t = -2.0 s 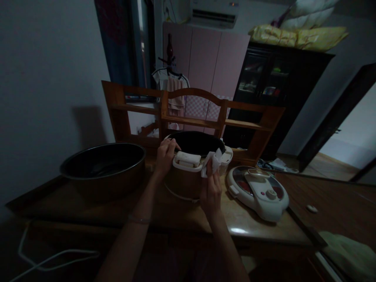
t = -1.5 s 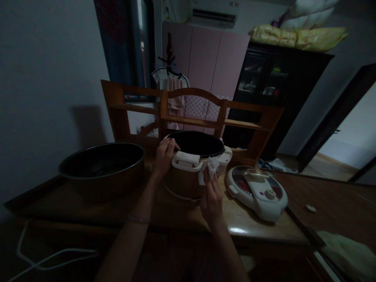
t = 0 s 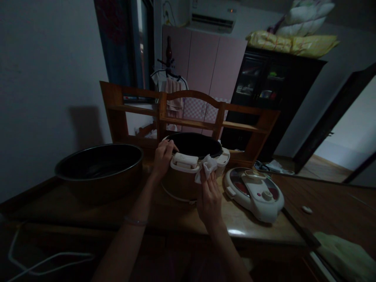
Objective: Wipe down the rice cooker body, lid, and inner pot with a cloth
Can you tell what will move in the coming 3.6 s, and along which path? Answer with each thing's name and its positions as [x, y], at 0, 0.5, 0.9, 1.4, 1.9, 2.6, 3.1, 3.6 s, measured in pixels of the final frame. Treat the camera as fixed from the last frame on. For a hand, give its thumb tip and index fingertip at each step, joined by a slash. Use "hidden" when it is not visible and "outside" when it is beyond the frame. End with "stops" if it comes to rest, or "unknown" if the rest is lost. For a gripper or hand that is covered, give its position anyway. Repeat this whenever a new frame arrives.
white wiping cloth: [207, 168] [205, 174] [202, 186] [226, 180] [212, 167] [208, 191] [214, 164] [209, 175]
right hand: [205, 189]/[203, 170] [204, 194]/[201, 175] [202, 205]/[199, 187] [215, 198]/[219, 180] [206, 187]/[205, 169] [206, 208]/[207, 190] [209, 182]/[210, 163] [206, 194]/[205, 175]

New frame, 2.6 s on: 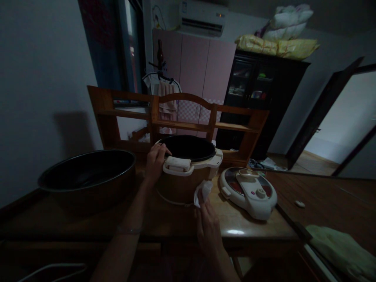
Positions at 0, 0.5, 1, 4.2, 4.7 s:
white wiping cloth: [203, 193] [207, 165] [202, 177] [199, 179] [200, 180]
right hand: [201, 211]/[201, 192] [202, 185]/[202, 166] [200, 197]/[198, 178] [199, 199]/[197, 182] [202, 200]/[197, 182]

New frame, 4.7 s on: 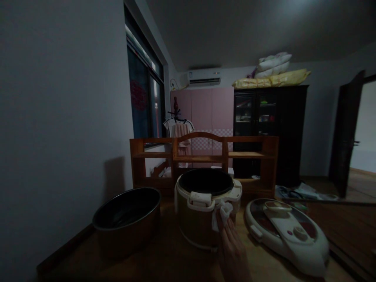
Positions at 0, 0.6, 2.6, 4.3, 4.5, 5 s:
white wiping cloth: [223, 215] [230, 206] [236, 219] hidden hidden [233, 236]
right hand: [228, 240]/[220, 217] [231, 231]/[224, 207] [228, 238]/[230, 221] unknown

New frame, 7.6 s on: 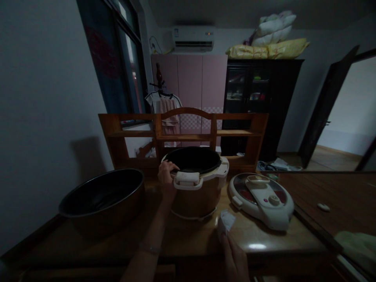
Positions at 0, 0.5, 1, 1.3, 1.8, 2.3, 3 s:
white wiping cloth: [226, 222] [248, 227] [316, 236] [324, 235] [320, 231] [313, 234] [295, 234]
green and white rice cooker body: [193, 182] [201, 179] stops
white rice cooker lid with dial: [261, 199] [261, 199] [261, 199] [260, 198] [258, 198] [261, 207] [266, 215]
left hand: [165, 166]/[179, 170] [194, 165]/[203, 170] [262, 190]/[266, 184] [268, 189]/[266, 177] [264, 187]/[263, 176] [266, 194]/[266, 182] [258, 209]/[258, 194]
right hand: [225, 254]/[220, 234] [247, 247]/[239, 237] [320, 248]/[309, 236] [322, 246]/[308, 238] [313, 241]/[302, 231] [308, 244]/[302, 238] [289, 258]/[289, 234]

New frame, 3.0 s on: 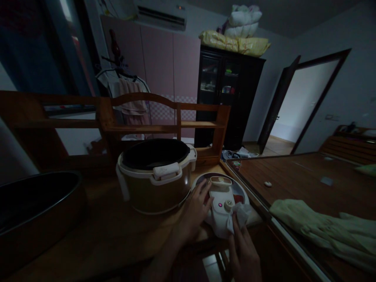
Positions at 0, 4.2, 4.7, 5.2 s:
white wiping cloth: [239, 216] [217, 229] [218, 228] [225, 223]
right hand: [233, 238]/[235, 217] [222, 250]/[216, 232] [222, 249]/[216, 230] [232, 245]/[224, 232]

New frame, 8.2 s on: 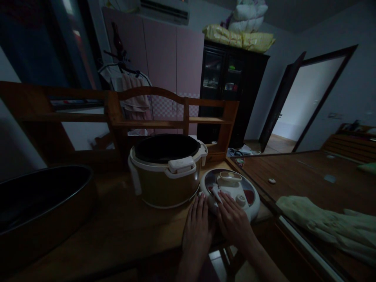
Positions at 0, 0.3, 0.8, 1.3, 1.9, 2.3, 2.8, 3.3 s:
white wiping cloth: [216, 194] [207, 202] [208, 205] [223, 222] [240, 234] [239, 234] [238, 233] [267, 223]
left hand: [210, 218]/[207, 199] [203, 221]/[202, 198] [208, 220]/[201, 198] [214, 223]/[201, 199] [184, 191]/[172, 173] [158, 155]/[165, 160] [138, 151]/[147, 162] [176, 188]/[186, 176]
right hand: [220, 211]/[214, 199] [214, 221]/[207, 213] [217, 226]/[210, 218] [238, 241]/[227, 235] [253, 251]/[241, 240] [254, 251]/[241, 239] [253, 251]/[240, 240] [273, 248]/[267, 229]

